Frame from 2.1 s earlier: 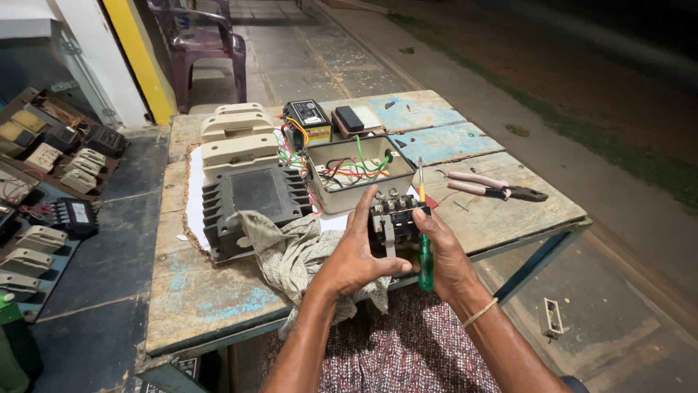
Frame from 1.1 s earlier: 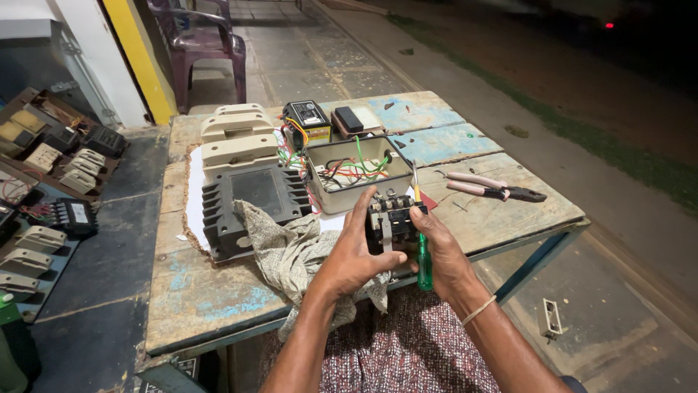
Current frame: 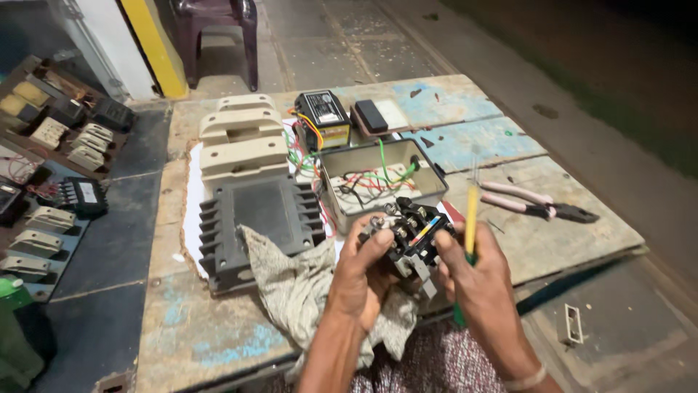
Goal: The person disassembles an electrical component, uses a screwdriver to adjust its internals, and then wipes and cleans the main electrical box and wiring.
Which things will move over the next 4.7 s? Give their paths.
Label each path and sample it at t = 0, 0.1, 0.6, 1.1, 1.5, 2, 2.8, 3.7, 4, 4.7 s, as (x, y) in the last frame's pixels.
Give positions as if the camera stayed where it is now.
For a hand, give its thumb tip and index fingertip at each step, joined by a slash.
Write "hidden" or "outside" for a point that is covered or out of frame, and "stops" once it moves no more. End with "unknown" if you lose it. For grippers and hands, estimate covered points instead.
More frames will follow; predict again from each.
black contactor with metal lever: (408, 240) (405, 231) (390, 220) (393, 223) (395, 221) (395, 217) (423, 229) (443, 249) stops
yellow and green screwdriver: (470, 238) (459, 244) (467, 244) (447, 255) (468, 245) (475, 229) (494, 242) (490, 248) (500, 251) (492, 247)
left hand: (385, 231)/(386, 214) (376, 229)/(381, 209) (347, 215)/(370, 207) (349, 217)/(368, 210) (355, 215)/(375, 204) (356, 214)/(373, 200) (386, 220)/(394, 209) (458, 279)/(453, 228) (459, 284)/(457, 226) (457, 287)/(455, 234)
right hand: (442, 237)/(447, 233) (442, 249)/(434, 261) (437, 272)/(434, 264) (427, 274)/(431, 266) (449, 264)/(442, 251) (455, 249)/(450, 240) (468, 261)/(459, 265) (474, 254)/(476, 276) (481, 263)/(476, 280) (482, 256)/(486, 283)

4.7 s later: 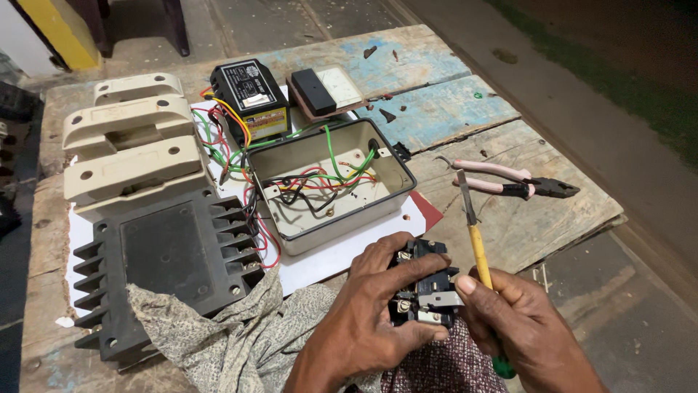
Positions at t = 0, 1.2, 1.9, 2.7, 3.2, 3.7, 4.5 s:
yellow and green screwdriver: (483, 271) (486, 282) (493, 286) (501, 269) (506, 283) (498, 291) (492, 291)
right hand: (472, 284)/(477, 318) (469, 293)/(470, 323) (469, 294)/(471, 313) (485, 290)/(485, 319) (482, 292)/(483, 312) (482, 304)/(476, 324) (474, 300)/(475, 329)

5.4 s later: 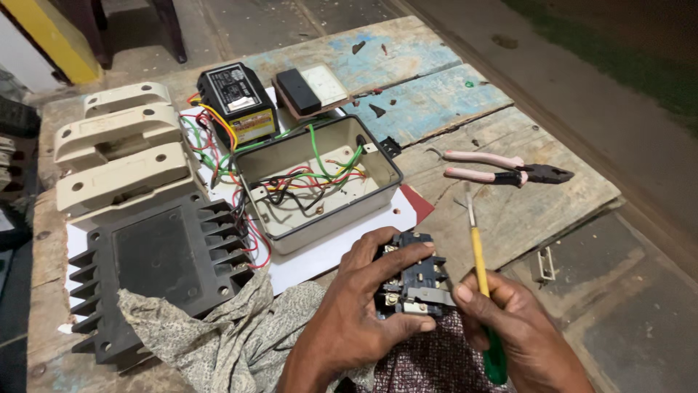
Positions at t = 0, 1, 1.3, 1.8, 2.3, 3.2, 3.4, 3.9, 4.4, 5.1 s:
black contactor with metal lever: (409, 277) (401, 270) (401, 273) (402, 274) (415, 251) (420, 242) (421, 238) (417, 241) (415, 240) (413, 234)
yellow and green screwdriver: (482, 279) (453, 294) (447, 298) (445, 306) (448, 291) (461, 205) (462, 202) (455, 210) (450, 210) (447, 204)
left hand: (435, 338)/(427, 251) (400, 315)/(380, 213) (404, 318)/(387, 214) (408, 321)/(396, 223) (402, 305)/(377, 208) (412, 309)/(370, 185) (398, 292)/(384, 195) (416, 310)/(374, 193) (404, 297)/(371, 194) (415, 288)/(370, 192)
right hand: (462, 288)/(463, 305) (477, 285)/(444, 284) (452, 281)/(421, 286) (450, 285)/(422, 304) (447, 310)/(435, 255) (443, 271)/(443, 200) (441, 268)/(446, 196) (433, 266)/(441, 202) (433, 256)/(435, 200) (438, 244)/(434, 199)

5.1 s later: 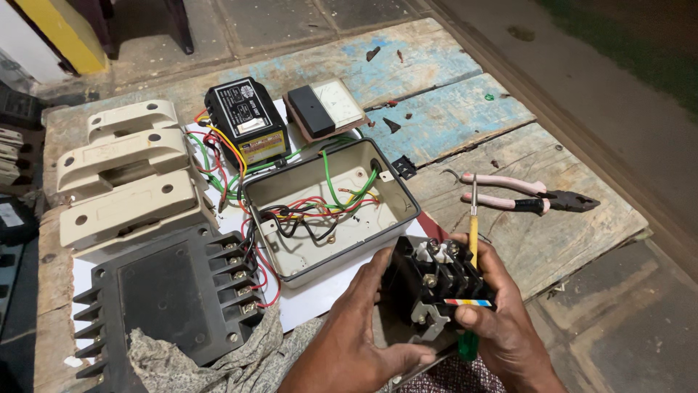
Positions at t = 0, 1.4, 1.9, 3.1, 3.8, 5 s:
left hand: (437, 361)/(389, 238) (439, 351)/(392, 249) (439, 365)/(389, 250) (424, 360)/(389, 255) (432, 362)/(390, 259) (431, 349)/(392, 260)
right hand: (463, 306)/(456, 240) (462, 293)/(452, 241) (460, 287)/(453, 240) (465, 274)/(440, 248) (464, 275)/(439, 247) (457, 268)/(435, 244)

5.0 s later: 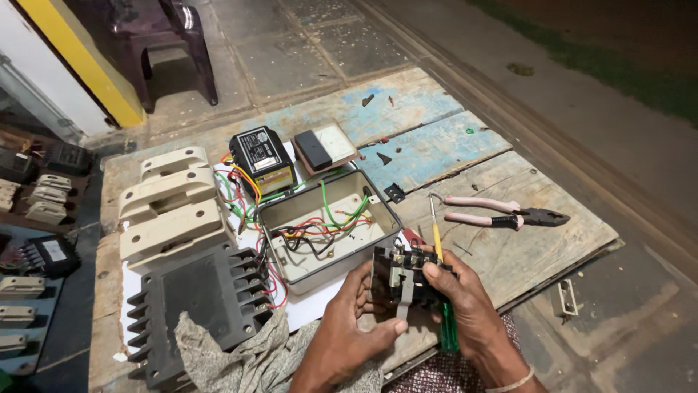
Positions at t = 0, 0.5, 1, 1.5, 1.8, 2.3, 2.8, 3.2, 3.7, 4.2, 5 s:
black contactor with metal lever: (409, 281) (413, 270) (413, 274) (417, 279) (401, 281) (405, 285) (410, 292) (412, 285) (468, 259) (458, 239) (446, 240)
yellow and green screwdriver: (441, 260) (441, 250) (442, 250) (460, 256) (453, 257) (446, 271) (458, 277) (443, 267) (502, 231) (490, 216) (509, 197)
bundle of coloured wires: (320, 228) (320, 228) (320, 228) (320, 228) (320, 228) (320, 228) (320, 228) (320, 228) (320, 228) (347, 215) (343, 201)
left hand: (405, 327)/(379, 265) (406, 317)/(380, 258) (400, 320)/(381, 258) (363, 289)/(381, 257) (355, 282)/(367, 257) (350, 293)/(365, 262) (401, 304)/(397, 271) (404, 289)/(399, 268) (346, 225)/(344, 201) (332, 230)/(328, 174) (305, 191)/(310, 177)
right hand: (430, 267)/(417, 251) (430, 267)/(419, 251) (433, 285)/(428, 258) (454, 313)/(449, 258) (457, 285)/(451, 250) (448, 305)/(439, 264) (467, 315)/(461, 279) (442, 314)/(447, 271) (483, 273)/(500, 249) (454, 262)/(492, 231) (488, 227)/(504, 221)

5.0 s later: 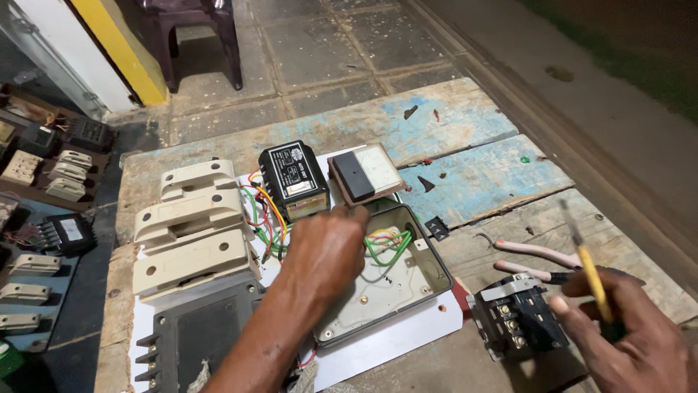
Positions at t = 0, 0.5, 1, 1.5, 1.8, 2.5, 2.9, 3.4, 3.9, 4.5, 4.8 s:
yellow and green screwdriver: (594, 279) (384, 204) (360, 174) (356, 193) (359, 190) (458, 203) (485, 228) (478, 273) (436, 292) stops
grey patterned cloth: (300, 382) (300, 382) (300, 382) (300, 382) (300, 382) (300, 382) (300, 382) (300, 382) outside (502, 326) (559, 302)
bundle of coloured wires: (382, 242) (380, 234) (380, 216) (376, 227) (374, 227) (378, 234) (368, 245) (366, 249) (381, 249) (371, 242) (394, 245)
left hand: (348, 242)/(354, 225) (357, 226)/(354, 209) (365, 234)/(342, 167) (349, 230)/(355, 192) (342, 228)/(342, 213) (351, 234)/(344, 216) (345, 298)/(335, 220) (335, 278)/(331, 225) (358, 295)/(355, 208) (326, 253)/(340, 216) (359, 275)/(371, 209)
right hand: (559, 306)/(576, 296) (405, 280)/(412, 204) (384, 220)/(398, 198) (396, 285)/(395, 190) (393, 274)/(402, 183) (487, 218)/(495, 234) (504, 243)/(507, 244) (499, 256)/(506, 252) outside (547, 322)/(552, 295) (617, 285)/(642, 227)

